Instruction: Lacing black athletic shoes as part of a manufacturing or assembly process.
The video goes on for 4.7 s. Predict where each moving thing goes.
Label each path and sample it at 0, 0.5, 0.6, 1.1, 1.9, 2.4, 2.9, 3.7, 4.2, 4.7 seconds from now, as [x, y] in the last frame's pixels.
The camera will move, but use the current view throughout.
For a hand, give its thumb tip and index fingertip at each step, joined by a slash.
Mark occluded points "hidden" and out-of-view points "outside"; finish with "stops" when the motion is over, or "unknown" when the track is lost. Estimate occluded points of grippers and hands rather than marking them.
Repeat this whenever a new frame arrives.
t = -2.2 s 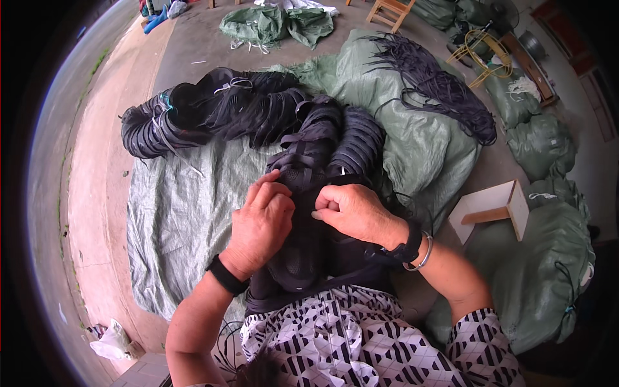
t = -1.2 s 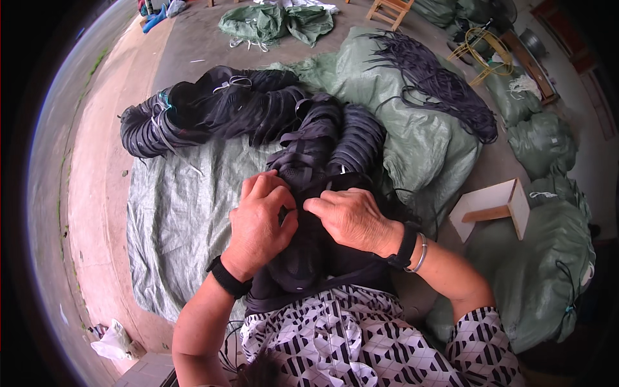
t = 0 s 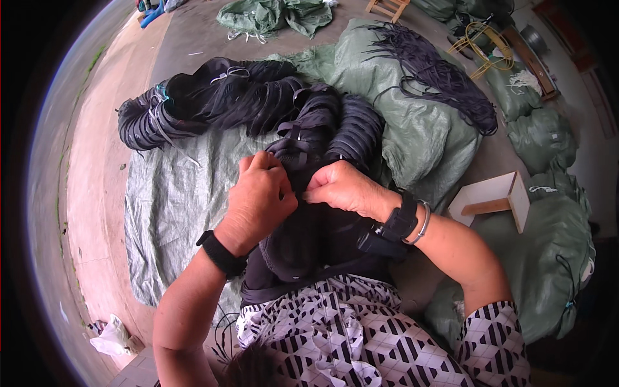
black athletic shoe upper: [293, 221] [293, 223] [294, 221] [290, 215] [291, 203] [289, 199] [289, 206] stops
black shoelace: [300, 197] [306, 200] [301, 201] [308, 200] [309, 196] [307, 177] [320, 159] [249, 190] [294, 193] [316, 204]
left hand: [285, 196]/[282, 194] [277, 198]/[276, 192] [276, 199]/[276, 193] [263, 199]/[273, 179] [287, 253]/[301, 246] [286, 249]/[296, 244] [266, 192]/[261, 193] [123, 132]/[128, 136] [60, 185]/[63, 187] [245, 217]/[241, 192]
right hand: [307, 197]/[311, 199] [318, 206]/[323, 211] [311, 204]/[322, 208] [330, 195]/[326, 201] [324, 164]/[331, 167] [353, 141]/[360, 134] [444, 106]/[456, 109] [398, 176]/[399, 163] [477, 173]/[468, 181] [502, 193]/[497, 201]

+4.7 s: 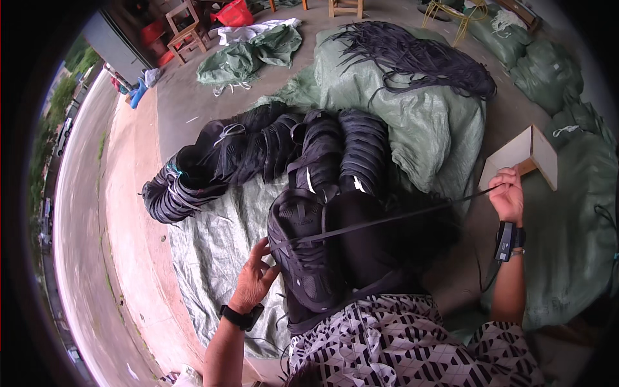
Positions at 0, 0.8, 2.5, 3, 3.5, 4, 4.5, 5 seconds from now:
black shoelace: [339, 232] [281, 245] [304, 243] [305, 246] [304, 237] [289, 236] [280, 213] [303, 230]
left hand: [274, 265]/[266, 244] [158, 269]/[161, 256] [287, 241]/[281, 241] [279, 251]/[279, 241] [292, 213]/[289, 219] [274, 221]/[276, 225] [273, 219]/[279, 213] [239, 218]/[249, 224]
right hand: [517, 162]/[514, 173] [336, 226]/[335, 224] [335, 229]/[331, 226] [326, 234]/[330, 230] [329, 227]/[329, 223] [291, 211]/[293, 213] [259, 124]/[262, 147] [428, 77]/[397, 95]

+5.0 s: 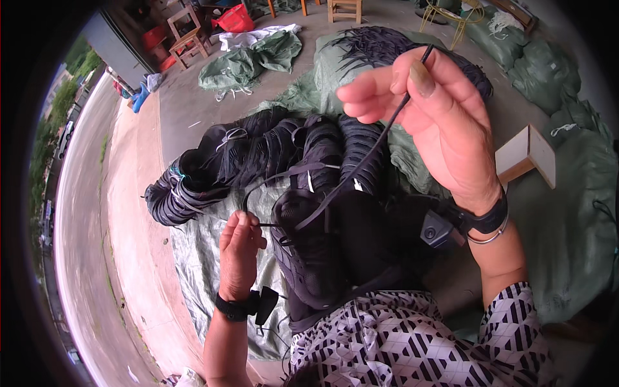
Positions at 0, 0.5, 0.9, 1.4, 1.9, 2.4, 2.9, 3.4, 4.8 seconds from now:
black shoelace: [305, 223] [282, 239] [293, 239] [296, 239] [296, 239] [298, 238] [304, 240] [291, 243] [301, 244]
left hand: [242, 215]/[253, 222] [176, 241]/[181, 240] [172, 236]/[180, 227] [187, 231]/[196, 223] [256, 236]/[264, 246] [262, 235]/[267, 245] [286, 239]/[278, 254] [188, 236]/[201, 245] [278, 237]/[281, 248]
right hand: [417, 75]/[390, 93] [324, 249]/[330, 247] [362, 193]/[359, 192] [334, 229]/[339, 228] [334, 228]/[335, 229] [333, 224]/[336, 224] [333, 224]/[335, 220] [329, 224]/[328, 218] [331, 240]/[329, 235]

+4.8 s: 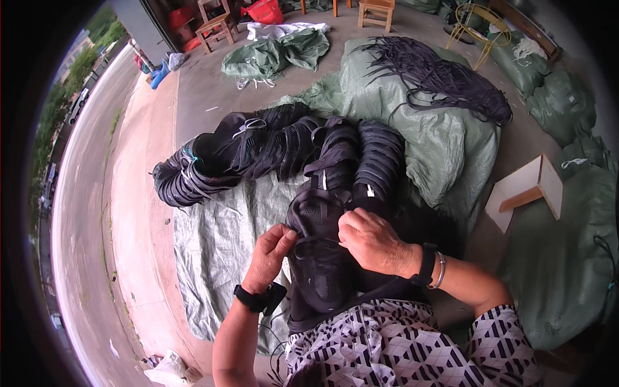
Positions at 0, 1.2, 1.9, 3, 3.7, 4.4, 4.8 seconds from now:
black athletic shoe upper: [320, 250] [323, 252] [311, 251] [273, 264] hidden hidden hidden
black shoelace: [314, 242] [313, 240] [305, 249] [247, 272] hidden hidden hidden
black athletic shoe upper: hidden hidden hidden [376, 222] [322, 252] [330, 254] [325, 258]
left hand: [293, 232]/[293, 243] [298, 224]/[294, 238] [269, 209]/[273, 206] [222, 234]/[239, 225] [311, 251]/[275, 201] [326, 240]/[304, 205] [305, 231]/[288, 214]
right hand: [345, 241]/[344, 236] [316, 221]/[315, 218] [342, 234]/[339, 225] [376, 171]/[362, 160] [309, 194]/[315, 184] [325, 212]/[326, 202] [330, 211]/[323, 204]

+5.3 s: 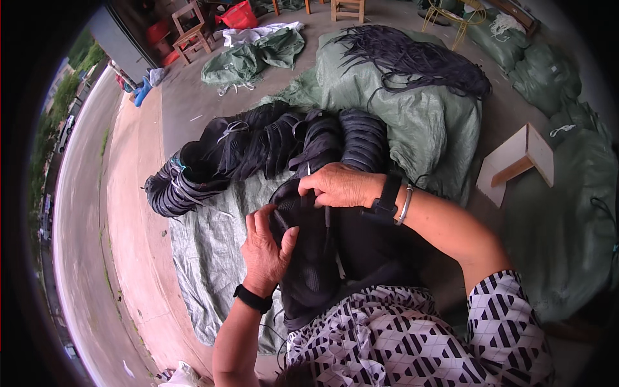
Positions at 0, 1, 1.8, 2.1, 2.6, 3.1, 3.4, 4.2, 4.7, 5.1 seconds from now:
black athletic shoe upper: [308, 242] [298, 239] [298, 227] stops
black shoelace: hidden hidden [359, 284] [351, 286] [346, 239] [308, 244] [324, 247] [318, 250] [313, 240] [320, 250]
left hand: [295, 228]/[270, 206] [310, 267]/[269, 232] [341, 297]/[342, 287] [344, 290]/[344, 280] [300, 279]/[305, 285] [272, 264]/[273, 268] [327, 246]/[322, 246] [302, 256]/[297, 254] [305, 256]/[290, 258] [305, 254]/[287, 258]
right hand: [318, 202]/[310, 192] [304, 217]/[312, 207] [381, 274]/[378, 269] [369, 291]/[358, 282] [389, 206]/[387, 220] [451, 157]/[456, 146] [326, 259]/[314, 245] [334, 239]/[336, 243] [318, 224]/[321, 226] [326, 246]/[330, 243]

